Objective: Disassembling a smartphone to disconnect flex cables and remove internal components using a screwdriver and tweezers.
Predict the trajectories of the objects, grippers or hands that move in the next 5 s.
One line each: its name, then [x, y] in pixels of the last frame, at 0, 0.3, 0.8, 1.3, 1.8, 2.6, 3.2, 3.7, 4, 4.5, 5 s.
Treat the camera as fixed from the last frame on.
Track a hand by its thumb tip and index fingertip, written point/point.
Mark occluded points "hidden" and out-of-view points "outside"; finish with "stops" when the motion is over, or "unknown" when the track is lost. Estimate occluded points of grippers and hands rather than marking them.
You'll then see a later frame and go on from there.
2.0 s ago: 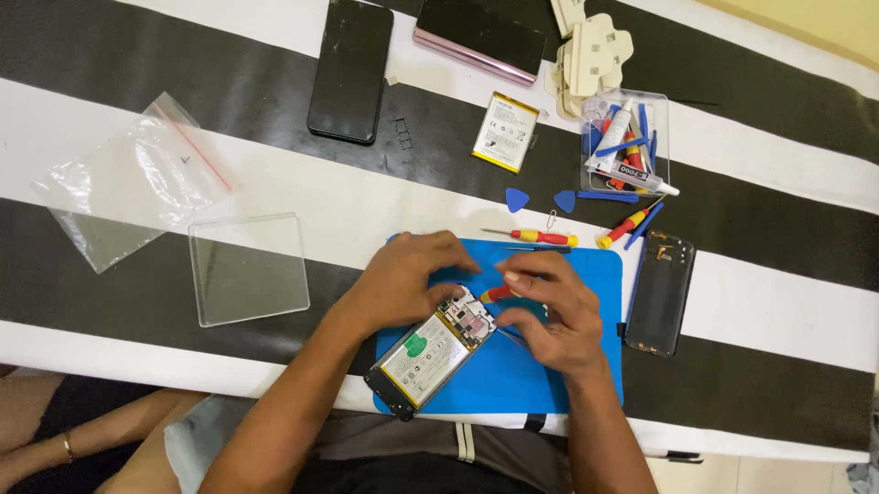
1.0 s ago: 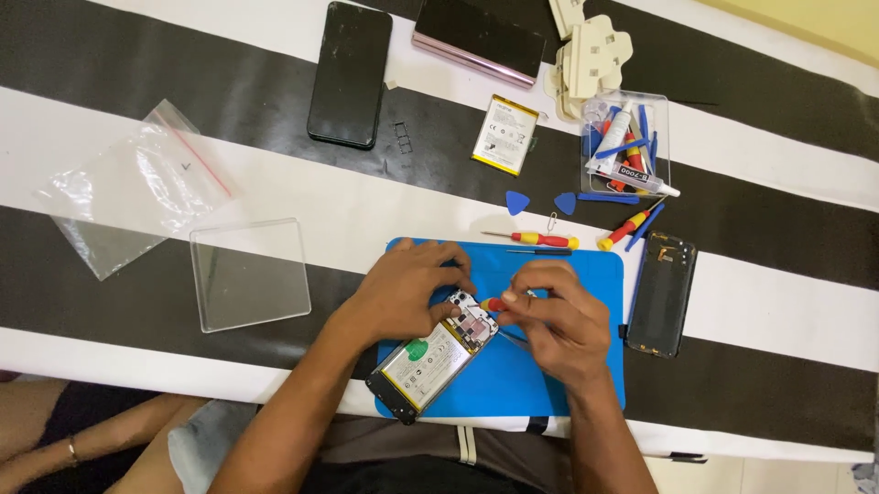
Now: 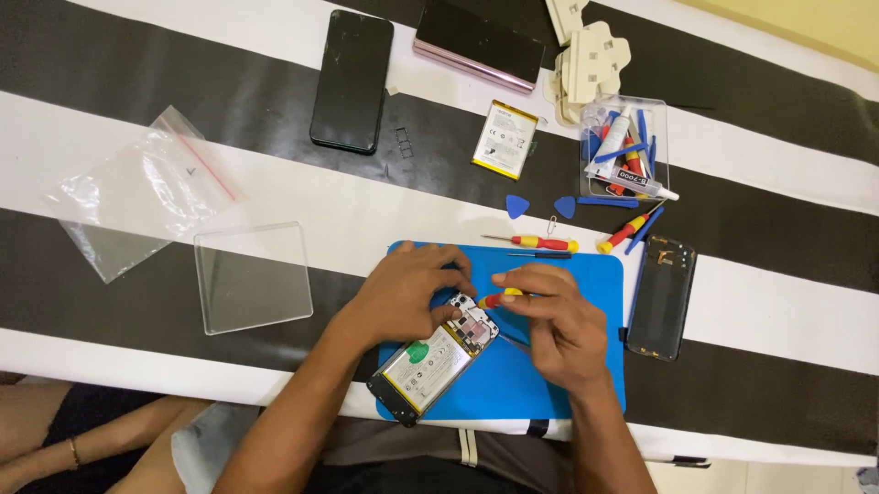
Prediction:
red and yellow screwdriver: [494, 299] [497, 300] [496, 299] [490, 305] [494, 306] [496, 313] [498, 301] [558, 273] [595, 288] stops
metal tweezers: [518, 343] [518, 343] [518, 343] [518, 343] [518, 343] [518, 343] [518, 343] [518, 343] [528, 351] [521, 320] [501, 294]
left hand: [464, 316]/[465, 298] [464, 317]/[465, 299] [464, 315]/[466, 296] [462, 316]/[465, 298] [461, 314]/[465, 297] [437, 302]/[463, 281] [439, 305]/[463, 283] [457, 321]/[467, 295] stops
right hand: [525, 294]/[500, 302] [499, 301]/[515, 288] [503, 295]/[512, 299] [504, 303]/[501, 307] [503, 315]/[508, 307] [515, 309]/[507, 319] [491, 329]/[511, 301] [581, 279]/[615, 257] [523, 360]/[531, 344] [530, 308]/[514, 314] [514, 286]/[504, 298]

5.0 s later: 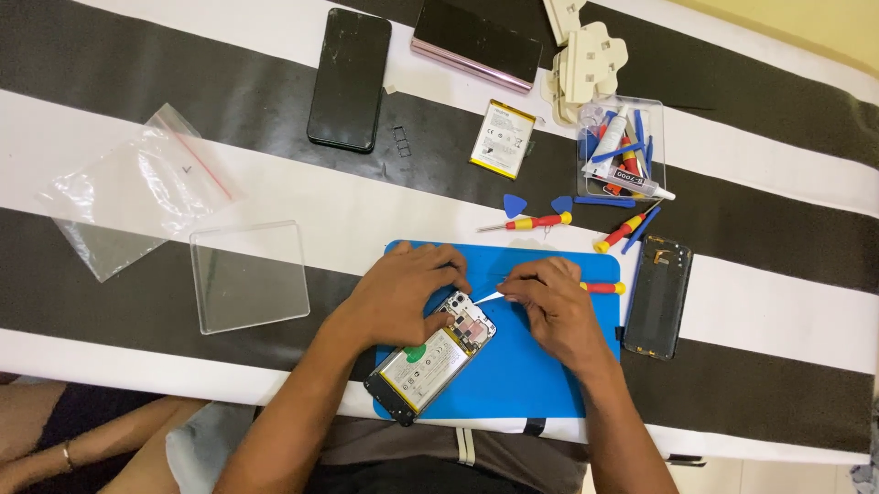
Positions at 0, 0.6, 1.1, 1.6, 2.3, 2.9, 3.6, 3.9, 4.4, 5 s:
opened smartphone with exposed battery: [430, 358] [432, 358] [430, 360] [428, 360] [429, 358] [430, 359] [431, 357] [431, 357] [428, 339] [421, 322]
red and yellow screwdriver: [591, 287] [591, 287] [591, 287] [591, 287] [591, 287] [591, 287] [591, 287] [591, 287] [591, 287] [604, 306]
metal tweezers: [500, 294] [504, 297] [502, 298] [501, 301] [501, 304] [500, 302] [510, 292] [502, 289] [527, 285] [535, 284]
left hand: [458, 322]/[462, 294] [457, 322]/[461, 296] [456, 324]/[460, 298] [455, 323]/[460, 297] [455, 323]/[460, 297] [456, 322]/[457, 297] [452, 318]/[442, 285] [464, 381]/[436, 315] [423, 379]/[467, 316] [442, 329]/[460, 303]
right hand: [511, 286]/[501, 298] [511, 284]/[503, 298] [506, 282]/[499, 295] [511, 285]/[505, 300] [509, 291]/[504, 304] [506, 292]/[502, 298] [518, 288]/[516, 293] [508, 291]/[501, 288] [531, 288]/[527, 273] [598, 322]/[597, 308]

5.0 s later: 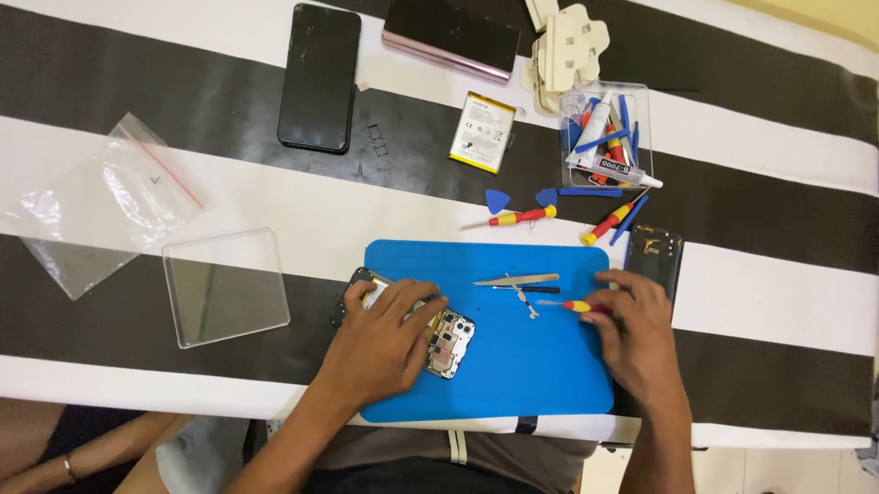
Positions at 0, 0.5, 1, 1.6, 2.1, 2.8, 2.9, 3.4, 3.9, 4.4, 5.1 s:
opened smartphone with exposed battery: [405, 324] [403, 325] [405, 325] [405, 323] [405, 324] [404, 316] [404, 316] [404, 316] [404, 316] [404, 316] [401, 301]
red and yellow screwdriver: [581, 306] [624, 326] [574, 330] [515, 314] [519, 319] [521, 322] [532, 320] [619, 330] [603, 272] [591, 249] [666, 258]
left hand: [427, 330]/[445, 302] [432, 331]/[445, 307] [450, 341]/[461, 314] [449, 339]/[456, 320] [448, 339]/[458, 320] [460, 408]/[463, 366] [449, 427]/[458, 382] [406, 427]/[414, 390] [387, 240]/[385, 238] [379, 220]/[382, 225] [430, 286]/[440, 271]
right hand: [589, 315]/[587, 300] [629, 324]/[642, 313] [553, 321]/[609, 286] [505, 317]/[545, 274] [505, 316]/[545, 282] [492, 324]/[532, 294] [508, 322]/[552, 287] [583, 330]/[588, 298] [583, 274]/[577, 258] [574, 256]/[572, 245] [653, 267]/[682, 210]

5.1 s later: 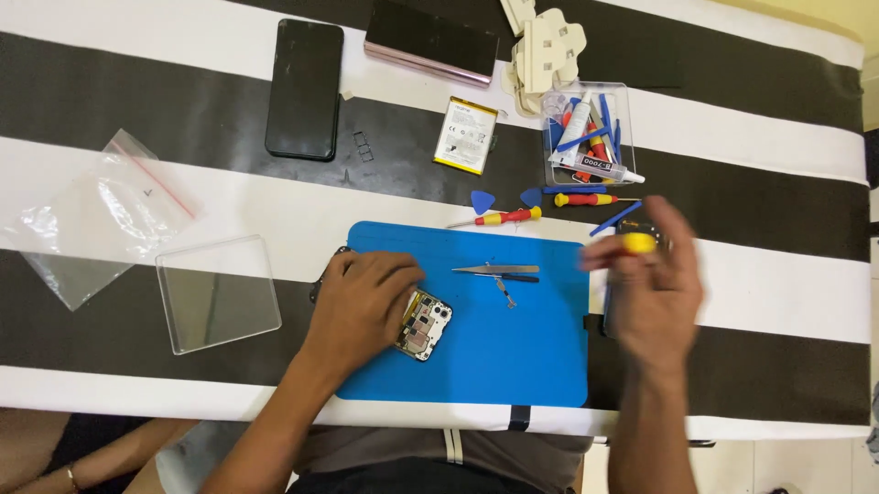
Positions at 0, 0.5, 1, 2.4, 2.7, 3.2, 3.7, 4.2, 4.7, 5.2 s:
red and yellow screwdriver: [618, 250] [486, 298] [486, 295] hidden [464, 324] [471, 302] [464, 306] [463, 297] [457, 295] [465, 294]
left hand: [412, 289]/[422, 274] [409, 295]/[426, 293] [430, 308]/[427, 302] [461, 300]/[480, 298] [480, 324]/[476, 299] [464, 305]/[467, 311] [463, 311]/[466, 310] [465, 312]/[451, 284] [422, 243]/[421, 231] [419, 244]/[420, 231]
right hand: [625, 261]/[651, 204] [467, 308]/[485, 276] [483, 296]/[514, 265] [459, 305]/[452, 299] [459, 319]/[452, 306] [478, 309]/[469, 299] [462, 309]/[456, 300] [465, 294]/[462, 283] [448, 313]/[454, 277] [463, 304]/[475, 272]

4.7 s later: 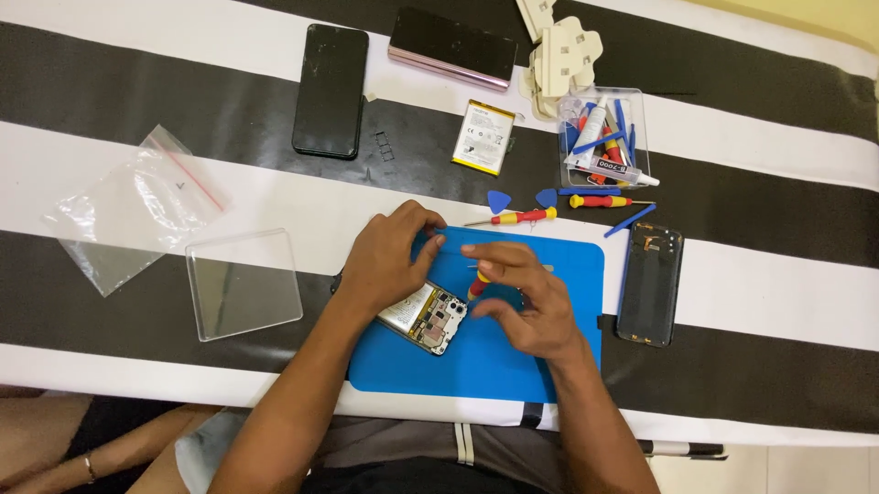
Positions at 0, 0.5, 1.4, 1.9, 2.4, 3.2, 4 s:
red and yellow screwdriver: [477, 287] [484, 287] [480, 288] [486, 289] [486, 293] [485, 289] [537, 298]
left hand: [441, 239]/[441, 227] [439, 240]/[440, 227] [440, 241]/[441, 228] [439, 242]/[440, 227] [440, 239]/[441, 227] [439, 239]/[441, 227] [434, 355]/[442, 293]
right hand: [467, 305]/[475, 270] [482, 297]/[495, 266] [473, 295]/[484, 268] [478, 300]/[495, 279] [483, 294]/[490, 281] [480, 295]/[493, 273] [538, 287]/[540, 247]

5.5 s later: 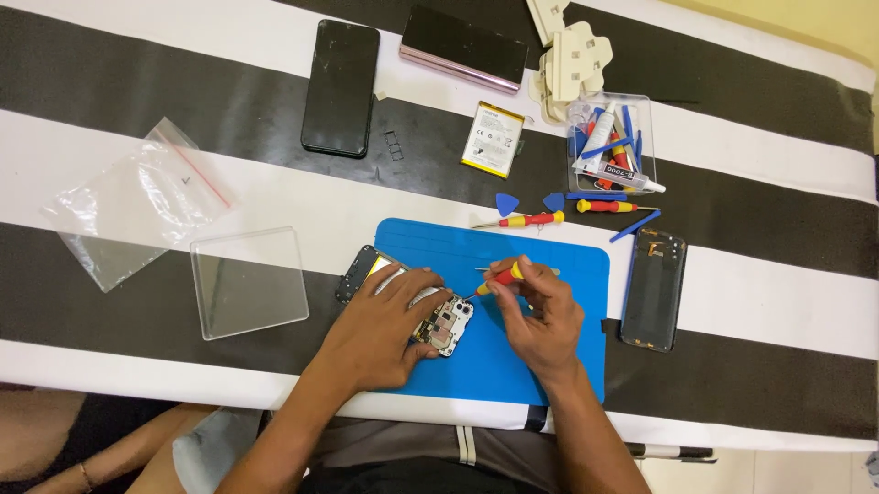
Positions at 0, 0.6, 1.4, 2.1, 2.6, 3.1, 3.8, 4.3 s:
red and yellow screwdriver: [497, 281] [500, 283] [483, 301] [487, 291] [500, 286] [554, 277] [576, 282] [576, 282]
right hand: [499, 285]/[523, 256] [502, 287]/[527, 261] [485, 300]/[483, 291] [497, 281]/[484, 283] [508, 286]/[523, 263] [498, 321]/[487, 321] [474, 327]/[456, 323] [471, 335]/[454, 325]

